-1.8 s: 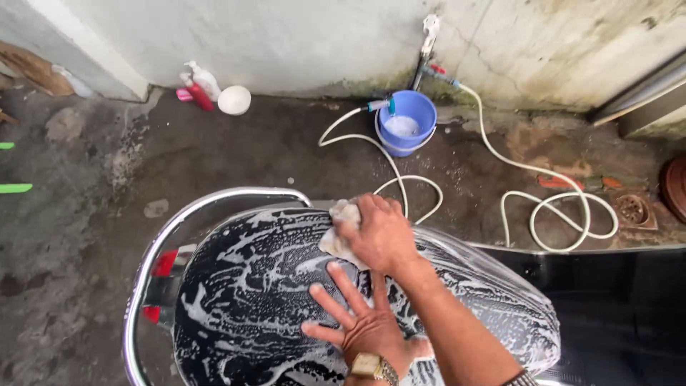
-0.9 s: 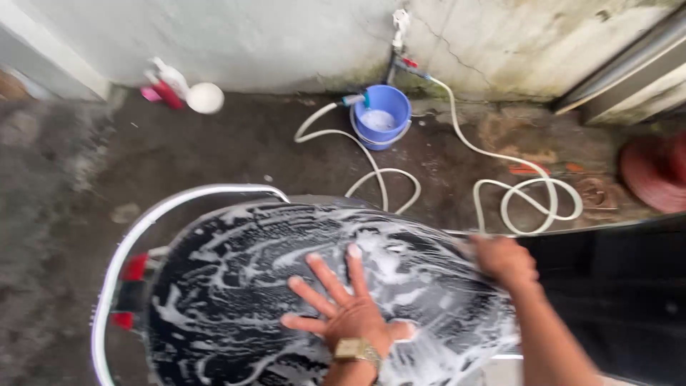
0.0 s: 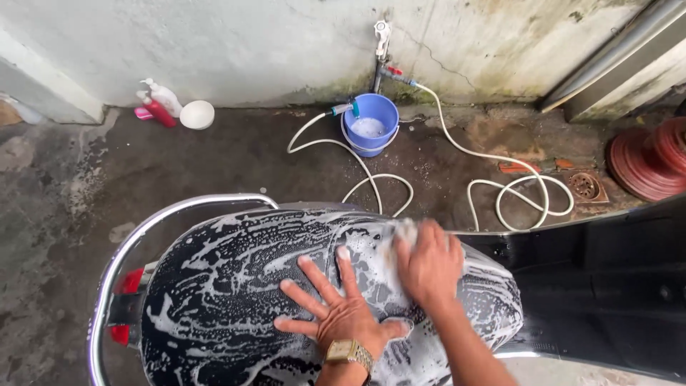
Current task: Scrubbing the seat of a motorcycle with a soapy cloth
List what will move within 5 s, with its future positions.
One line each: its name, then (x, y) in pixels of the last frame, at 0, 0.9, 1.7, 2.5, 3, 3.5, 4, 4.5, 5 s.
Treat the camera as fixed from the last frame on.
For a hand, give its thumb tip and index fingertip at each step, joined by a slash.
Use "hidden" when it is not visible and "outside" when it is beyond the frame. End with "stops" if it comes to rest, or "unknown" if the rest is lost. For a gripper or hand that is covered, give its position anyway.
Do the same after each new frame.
soapy white cloth: (401, 249) (375, 249) (457, 242) (470, 263) (468, 257) (479, 274) (513, 339) (525, 302) (448, 291)
left hand: (410, 331)/(336, 254) (402, 332)/(337, 254) (407, 332)/(339, 256) (409, 331)/(341, 256) (411, 331)/(343, 256) (408, 333)/(344, 256) (410, 333)/(347, 255) (405, 333)/(355, 260) (400, 332)/(353, 264)
right hand: (398, 233)/(418, 227) (374, 245)/(392, 227) (460, 241)/(475, 246) (474, 249)/(490, 255) (468, 242)/(484, 239) (485, 256)/(489, 277) (524, 323)/(511, 326) (539, 305)/(530, 306) (432, 281)/(450, 257)

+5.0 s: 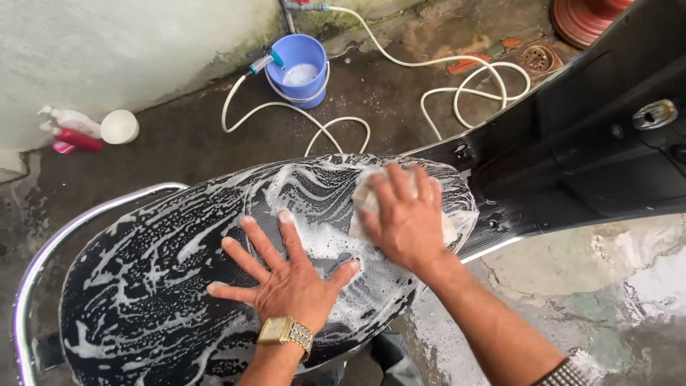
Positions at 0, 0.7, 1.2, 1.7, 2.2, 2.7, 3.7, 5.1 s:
soapy white cloth: (386, 209) (415, 190) (427, 186) (405, 178) (427, 191) (392, 202) (369, 146) (307, 207)
left hand: (356, 266)/(277, 218) (358, 264)/(275, 217) (359, 264)/(278, 218) (358, 264)/(281, 219) (360, 265)/(280, 217) (360, 266)/(282, 216) (363, 266)/(284, 216) (362, 279)/(298, 219)
right hand: (366, 204)/(378, 173) (413, 187)/(425, 171) (420, 194)/(430, 174) (407, 183)/(415, 164) (410, 192)/(443, 174) (372, 206)/(402, 178) (366, 144)/(373, 145) (300, 221)/(305, 190)

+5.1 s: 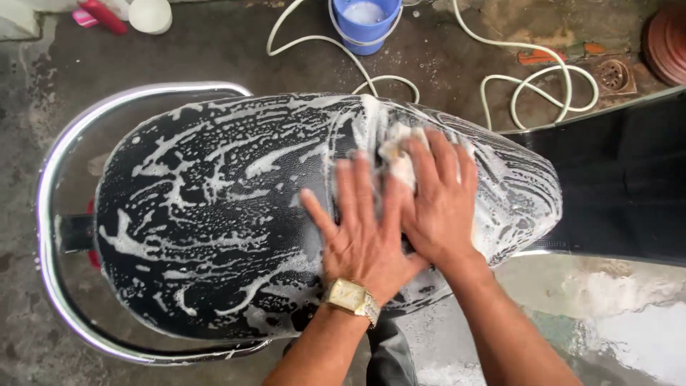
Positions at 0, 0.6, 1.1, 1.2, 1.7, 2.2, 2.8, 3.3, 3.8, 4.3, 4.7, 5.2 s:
soapy white cloth: (405, 159) (395, 143) (398, 118) (399, 115) (402, 133) (421, 128) (433, 139) (428, 129) (422, 138) (456, 124) stops
right hand: (394, 172)/(409, 139) (387, 148)/(401, 121) (390, 128)/(404, 108) (393, 124)/(407, 105) (399, 142)/(414, 117) (421, 125)/(433, 108) (431, 136)/(454, 115) (425, 133)/(444, 110) (418, 135)/(443, 114) (455, 120)/(478, 118) stops

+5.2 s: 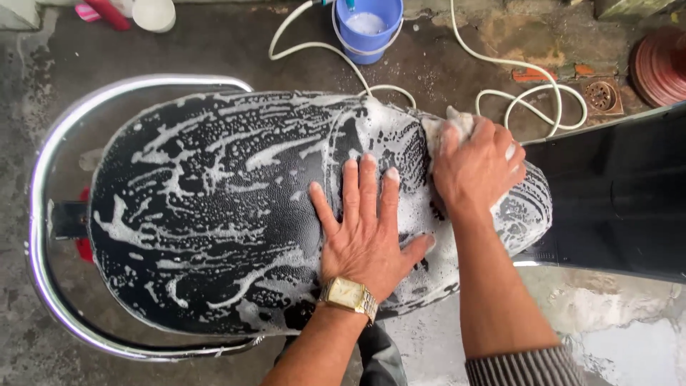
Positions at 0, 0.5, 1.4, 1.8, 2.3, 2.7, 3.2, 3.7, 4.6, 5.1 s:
soapy white cloth: (450, 132) (450, 126) (486, 128) (508, 143) (522, 152) (522, 157) (538, 183) (517, 253) (488, 152) (334, 81)
left hand: (429, 242)/(391, 169) (430, 245)/(391, 173) (432, 239)/(393, 170) (432, 240)/(394, 170) (430, 240)/(395, 171) (432, 238)/(400, 166) (491, 260)/(503, 195) (537, 242)/(546, 186) (403, 169)/(396, 113) (373, 207)/(335, 142)
right hand: (452, 128)/(470, 127) (458, 123)/(474, 130) (487, 116)/(500, 135) (520, 129)/(525, 151) (525, 140)/(536, 152) (527, 153)/(532, 161) (561, 182)/(561, 178) (531, 243)/(517, 239) (492, 153)/(505, 138) (339, 71)/(348, 84)

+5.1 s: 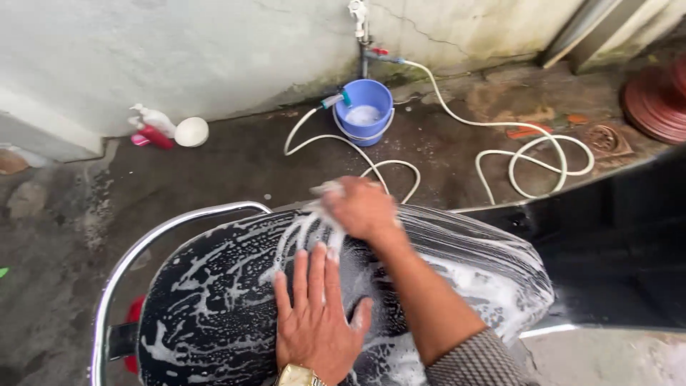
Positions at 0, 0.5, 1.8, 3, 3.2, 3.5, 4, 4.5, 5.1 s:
soapy white cloth: (328, 196) (462, 211) (508, 324) (523, 289) (514, 270) (480, 262) (518, 292) (532, 306) (522, 278)
left hand: (371, 302)/(330, 252) (372, 301)/(333, 247) (495, 288)/(488, 239) (474, 280)/(476, 246) (449, 293)/(454, 253) (445, 295)/(438, 244) (444, 294)/(448, 246) stops
right hand: (329, 191)/(341, 194) (453, 204)/(461, 207) (515, 326)/(543, 320) (487, 310)/(540, 281) (473, 305)/(502, 244) (453, 284)/(480, 254) (492, 292)/(519, 275) (534, 307)/(552, 304) (525, 260)/(545, 254)

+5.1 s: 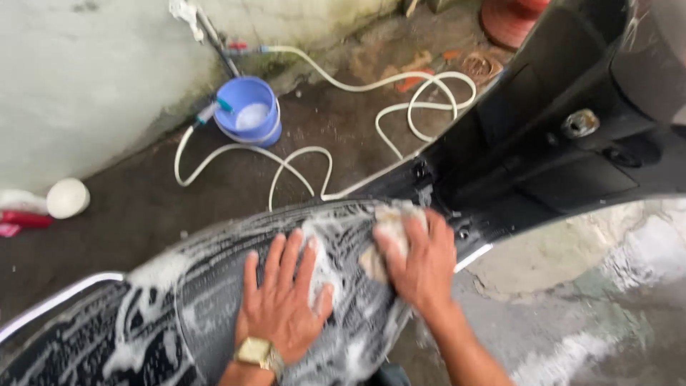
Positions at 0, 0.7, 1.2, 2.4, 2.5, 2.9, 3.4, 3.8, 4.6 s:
soapy white cloth: (392, 238) (391, 212) (386, 207) (377, 240) (396, 211) (415, 203) (416, 202) (392, 195) (301, 208)
left hand: (325, 282)/(308, 236) (325, 281)/(308, 234) (327, 282)/(310, 235) (326, 284)/(302, 240) (326, 286)/(302, 242) (329, 284)/(304, 243) (330, 281)/(302, 239) (328, 282)/(302, 239) (201, 366)/(137, 329)
right hand: (386, 221)/(408, 206) (387, 187)/(383, 187) (374, 216)/(382, 196) (365, 253)/(375, 223) (373, 227)/(389, 200) (413, 204)/(410, 200) (411, 207)/(413, 195) (377, 199)/(395, 190) (276, 210)/(304, 202)

